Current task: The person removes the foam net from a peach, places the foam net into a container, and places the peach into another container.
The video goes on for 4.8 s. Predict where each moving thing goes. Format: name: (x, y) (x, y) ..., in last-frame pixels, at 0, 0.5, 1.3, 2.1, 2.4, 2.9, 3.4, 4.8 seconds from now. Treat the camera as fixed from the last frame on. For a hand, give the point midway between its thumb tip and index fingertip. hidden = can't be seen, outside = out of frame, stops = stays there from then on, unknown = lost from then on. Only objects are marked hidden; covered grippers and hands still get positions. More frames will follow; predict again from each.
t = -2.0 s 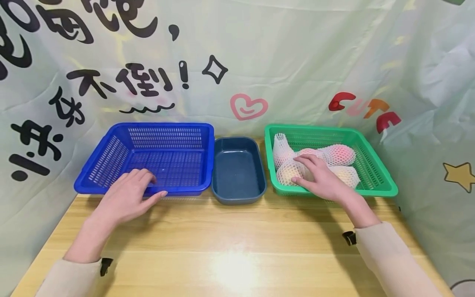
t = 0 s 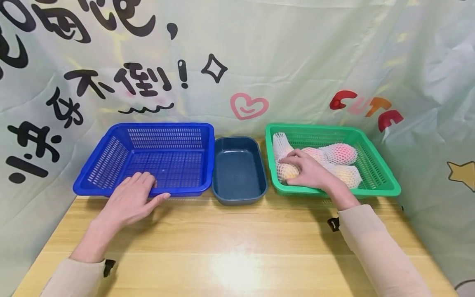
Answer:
yellow peach: (289, 172) (291, 170) (294, 163) (278, 180) (266, 195) (252, 216) (245, 229) (244, 237)
white foam net: (288, 171) (289, 169) (290, 163) (273, 181) (262, 194) (247, 214) (241, 227) (240, 234)
right hand: (287, 172) (289, 170) (293, 161) (276, 180) (265, 196) (250, 219) (243, 233) (240, 241)

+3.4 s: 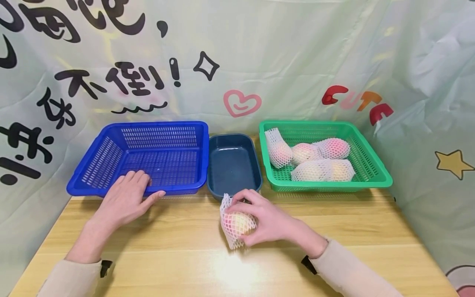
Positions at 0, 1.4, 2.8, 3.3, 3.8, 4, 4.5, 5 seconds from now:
yellow peach: (240, 224) (239, 232) stops
left hand: (158, 193) (157, 193) (157, 193) (157, 193) (158, 192) (159, 192) (166, 181) (193, 180)
right hand: (238, 228) (235, 237) (290, 176) (314, 183) (318, 186) stops

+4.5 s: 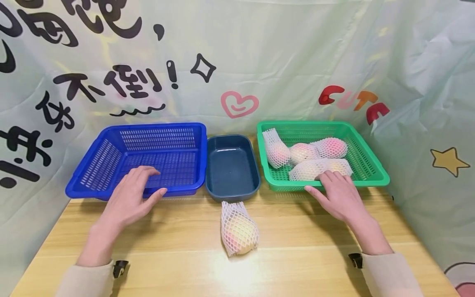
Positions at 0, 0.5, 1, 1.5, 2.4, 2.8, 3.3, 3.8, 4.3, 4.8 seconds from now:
yellow peach: (240, 234) (240, 234) (240, 234) (240, 234) (241, 235) (240, 236) (239, 238) (238, 234) (233, 214) (227, 190)
white foam net: (238, 229) (238, 229) (238, 229) (238, 229) (241, 234) (240, 236) (239, 238) (238, 235) (234, 216) (229, 192)
left hand: (164, 182) (191, 181) (223, 196) (244, 216) (251, 236) (251, 241) (248, 243) (246, 240) (241, 219) (235, 192)

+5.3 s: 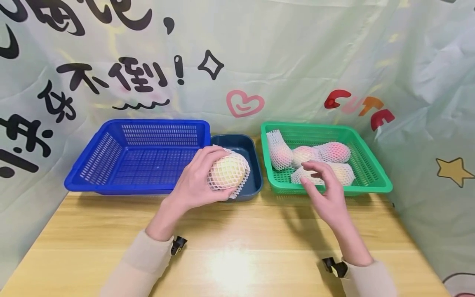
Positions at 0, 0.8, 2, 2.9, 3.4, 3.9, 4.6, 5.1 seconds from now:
yellow peach: (227, 172) (227, 167) (236, 165) (242, 161) (240, 164) (234, 166) (223, 163) (211, 157)
white foam net: (229, 172) (227, 165) (235, 164) (237, 161) (237, 164) (232, 168) (234, 164) (245, 155)
left hand: (235, 174) (234, 170) (239, 169) (218, 157) (226, 165) (230, 173) (222, 167) (213, 161)
right hand: (308, 172) (259, 153) (243, 158) (249, 155) (246, 157) (239, 162) (245, 160) (263, 152)

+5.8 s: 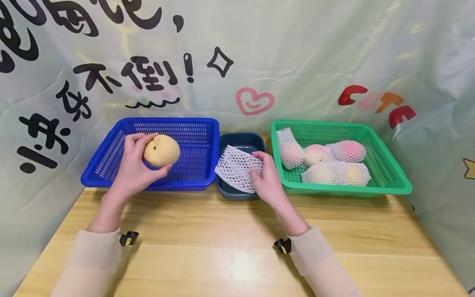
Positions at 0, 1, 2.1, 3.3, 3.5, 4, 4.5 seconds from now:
yellow peach: (162, 151) (140, 156) (141, 160) stops
white foam net: (237, 169) (239, 171) (237, 174) (245, 176) stops
left hand: (167, 152) (144, 156) (144, 158) (152, 148) (160, 158) (170, 182) (173, 188)
right hand: (255, 161) (251, 171) (245, 176) (286, 148) (302, 148) (322, 159) (322, 172)

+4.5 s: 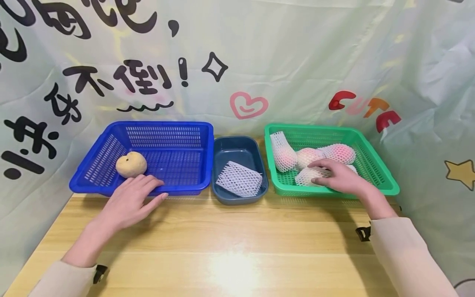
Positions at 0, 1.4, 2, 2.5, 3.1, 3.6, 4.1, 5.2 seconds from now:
pale peach in white foam net: (312, 177) (305, 177) (307, 173) (311, 167) (306, 154) (287, 162) (263, 184) (238, 239)
right hand: (315, 174) (303, 179) (304, 175) (310, 161) (306, 148) (288, 156) (260, 183) (236, 239)

